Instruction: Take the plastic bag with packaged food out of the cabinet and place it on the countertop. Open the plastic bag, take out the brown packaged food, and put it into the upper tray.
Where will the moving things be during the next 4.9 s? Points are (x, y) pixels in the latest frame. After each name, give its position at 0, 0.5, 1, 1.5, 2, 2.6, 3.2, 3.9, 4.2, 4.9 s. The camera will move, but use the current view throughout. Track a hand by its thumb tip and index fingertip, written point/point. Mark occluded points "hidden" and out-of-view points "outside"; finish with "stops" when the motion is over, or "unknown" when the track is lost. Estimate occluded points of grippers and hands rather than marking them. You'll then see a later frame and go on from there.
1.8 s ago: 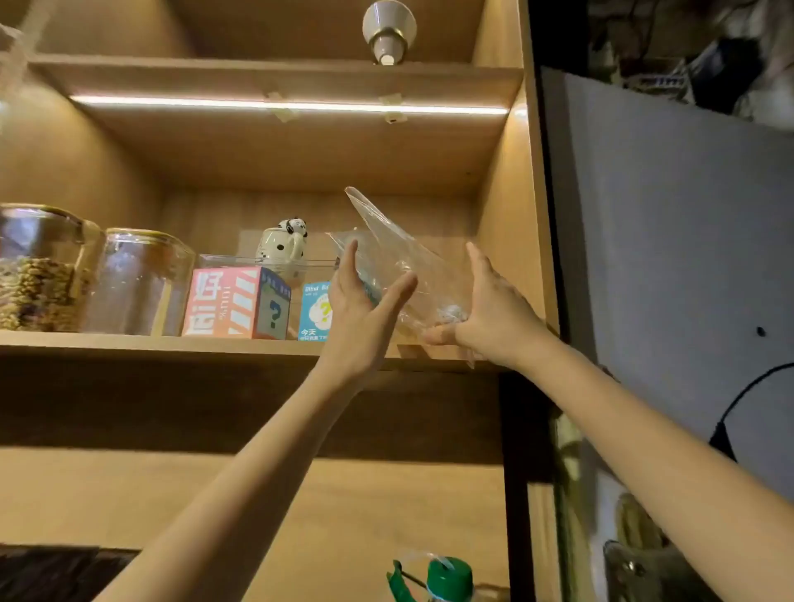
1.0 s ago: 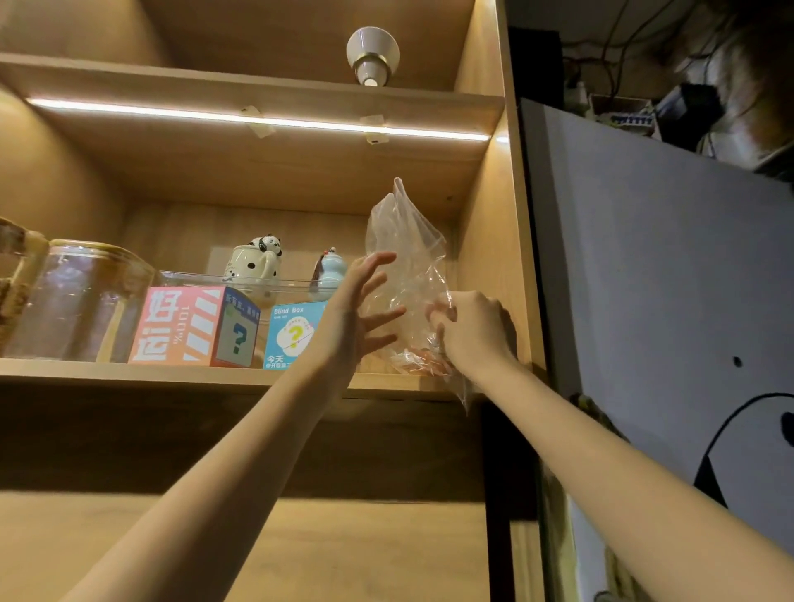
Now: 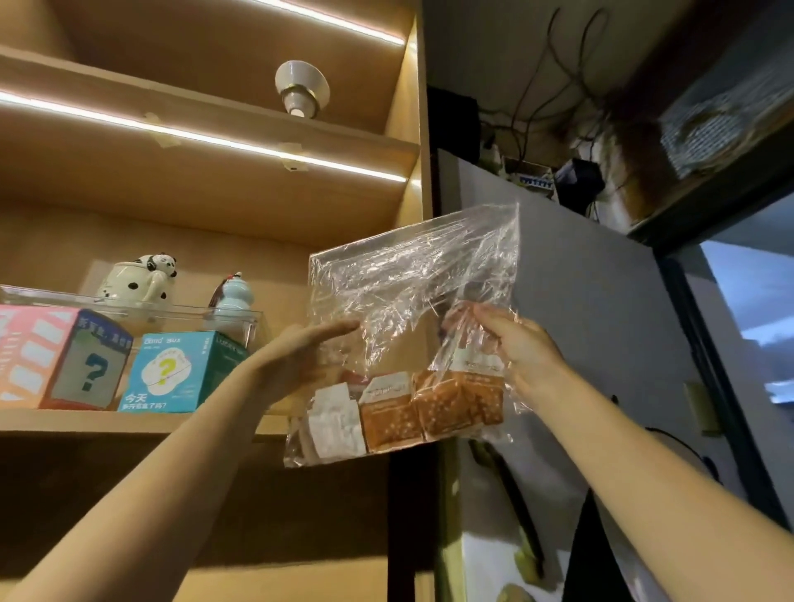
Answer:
clear plastic bag (brown packets): (409, 333) (418, 327) (402, 543) hidden hidden hidden hidden hidden hidden hidden
brown and white food packets: (407, 410) (418, 413) outside hidden hidden hidden hidden hidden hidden hidden
red food packets: (354, 376) (364, 377) outside hidden hidden hidden hidden hidden hidden hidden
left hand: (370, 325)/(364, 329) (359, 310)/(355, 315) (284, 542)/(274, 545) unknown
right hand: (470, 309)/(463, 311) (492, 317)/(483, 321) (509, 502)/(471, 496) outside unknown

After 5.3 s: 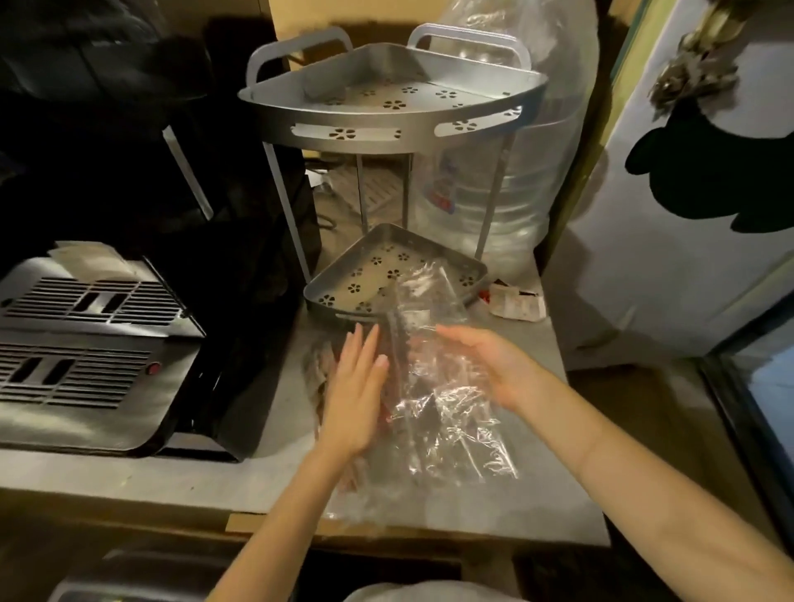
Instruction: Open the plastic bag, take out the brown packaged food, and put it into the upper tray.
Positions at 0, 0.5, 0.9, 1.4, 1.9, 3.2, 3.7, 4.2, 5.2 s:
clear plastic bag (brown packets): (422, 397) (456, 428) (453, 429) (451, 427) (455, 430) (442, 422) (440, 422) (447, 424) (456, 442)
clear plastic bag (red packets): (434, 397) (475, 422) (474, 417) (469, 404) (480, 408) (488, 434) stops
red food packets: (378, 410) (388, 388) stops
left hand: (383, 356)/(373, 320) (453, 399)/(436, 353) (459, 397)/(440, 353) (453, 353)/(440, 318) (458, 363)/(440, 326) (494, 438)/(498, 391) (482, 447)/(479, 401) (499, 467)/(488, 408) (385, 454)/(319, 401)
right hand: (431, 332)/(421, 337) (500, 392)/(529, 356) (474, 359)/(476, 309) (454, 344)/(453, 321) (478, 330)/(472, 327) (511, 364)/(521, 364) (558, 396)/(552, 398) (574, 393)/(574, 379) (344, 377)/(349, 327)

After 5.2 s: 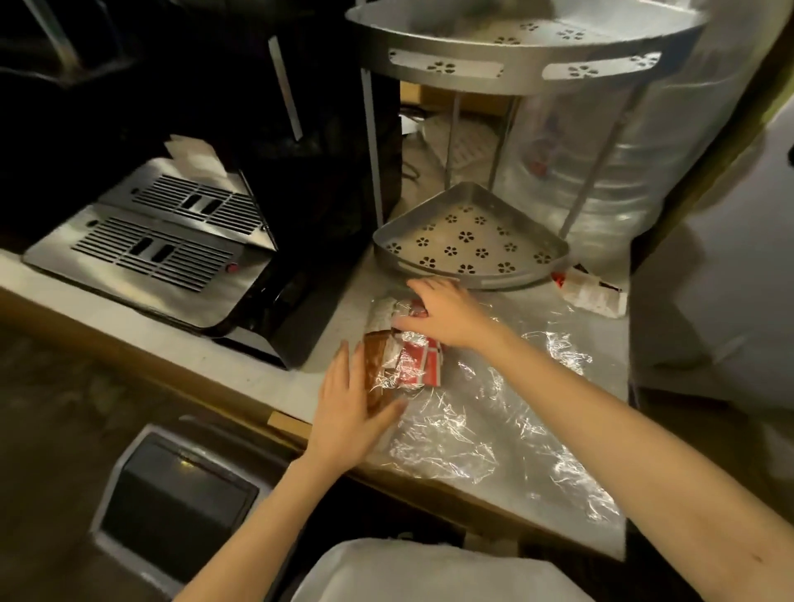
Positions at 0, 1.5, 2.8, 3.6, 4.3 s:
clear plastic bag (brown packets): (484, 410) (490, 417) (504, 373) outside hidden
brown and white food packets: (382, 350) (455, 327) (501, 251) hidden hidden
left hand: (411, 399)/(363, 336) (421, 347)/(435, 312) (485, 249)/(461, 224) unknown
right hand: (390, 321)/(406, 276) (497, 317)/(498, 322) (558, 245)/(547, 245) unknown

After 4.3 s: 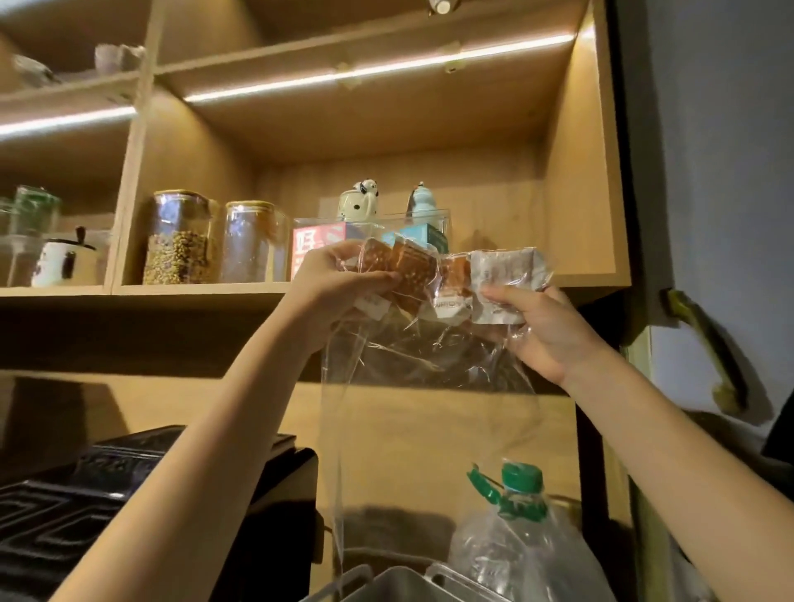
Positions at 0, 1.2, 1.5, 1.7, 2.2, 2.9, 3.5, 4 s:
clear plastic bag (brown packets): (434, 397) (410, 582) (415, 576) (426, 564) (430, 544) (423, 513) (421, 492) (422, 495)
brown and white food packets: (440, 279) (411, 541) (410, 534) (411, 544) outside outside outside outside
left hand: (399, 279)/(391, 256) (367, 485)/(390, 498) (347, 454)/(369, 455) (351, 446)/(373, 445) (375, 519)/(370, 509) (345, 450)/(367, 456) (353, 415)/(360, 411) (350, 517)/(363, 520)
right hand: (476, 294)/(490, 280) (455, 504)/(451, 498) (473, 479)/(468, 468) (480, 472)/(475, 468) (484, 473)/(474, 461) (493, 506)/(482, 496) (492, 459)/(486, 453) (487, 535)/(484, 501)

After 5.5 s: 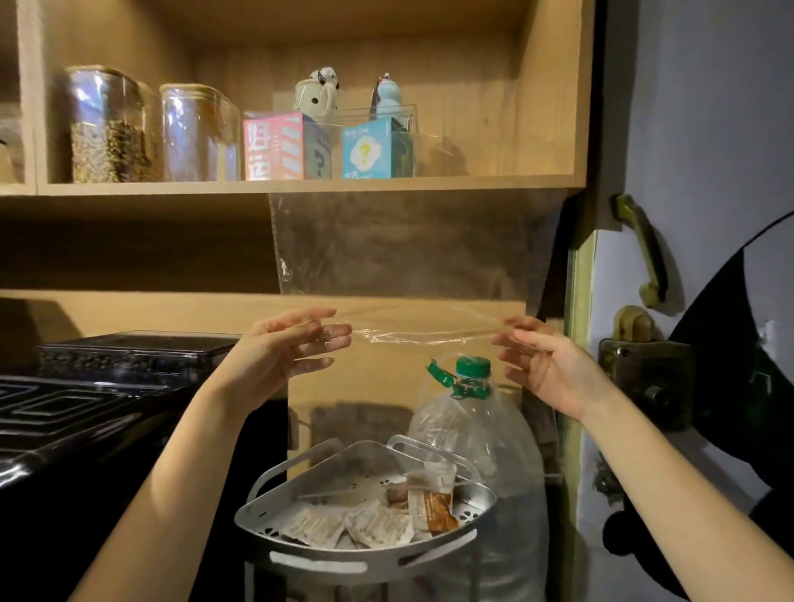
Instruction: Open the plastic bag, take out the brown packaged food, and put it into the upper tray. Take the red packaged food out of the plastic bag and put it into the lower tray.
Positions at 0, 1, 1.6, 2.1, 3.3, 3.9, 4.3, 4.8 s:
clear plastic bag (brown packets): (409, 341) outside outside outside outside outside stops
left hand: (322, 331)/(338, 317) (419, 532)/(445, 505) outside outside outside outside outside outside
right hand: (514, 333)/(504, 323) (503, 405)/(480, 374) (627, 549)/(520, 587) outside outside outside outside outside

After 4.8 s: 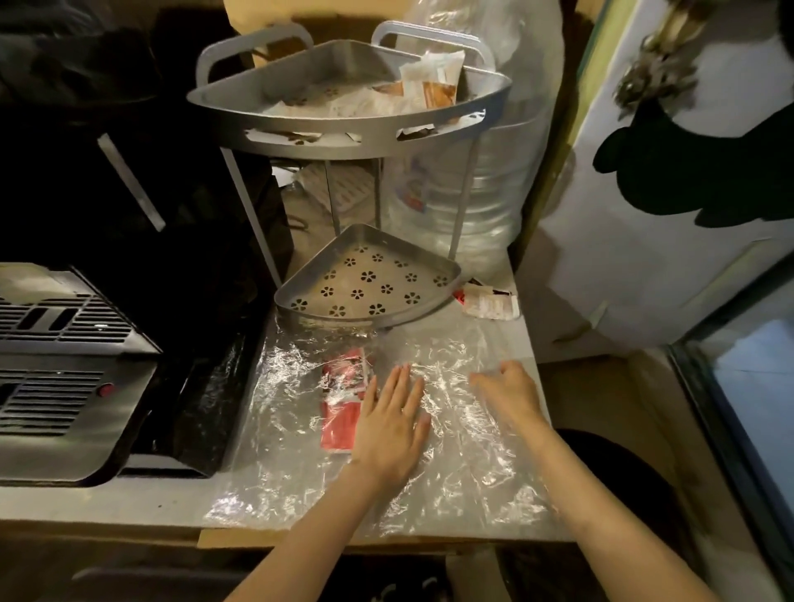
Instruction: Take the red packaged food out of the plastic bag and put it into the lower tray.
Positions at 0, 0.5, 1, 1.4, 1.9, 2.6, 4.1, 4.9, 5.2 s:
clear plastic bag (red packets): (440, 434) (450, 426) (517, 358) (508, 359) (430, 425) (419, 433) (433, 322) (460, 447) (472, 454)
red food packets: (345, 400) (347, 399) (462, 369) (425, 370) (353, 376) (357, 398) (365, 335) (394, 435) (394, 441)
left hand: (432, 409)/(422, 366) (420, 397)/(403, 351) (386, 354)/(399, 361) (408, 329)/(438, 342) (368, 333)/(352, 334) (367, 349)/(342, 329) (348, 335)/(352, 309) (401, 528)/(419, 483) (362, 573)/(408, 483)
right hand: (473, 374)/(490, 371) (475, 357)/(481, 363) (488, 285)/(483, 285) (509, 239)/(505, 237) (499, 363)/(491, 360) (480, 368)/(472, 372) (508, 305)/(492, 303) (534, 455)/(497, 459) (566, 454)/(513, 466)

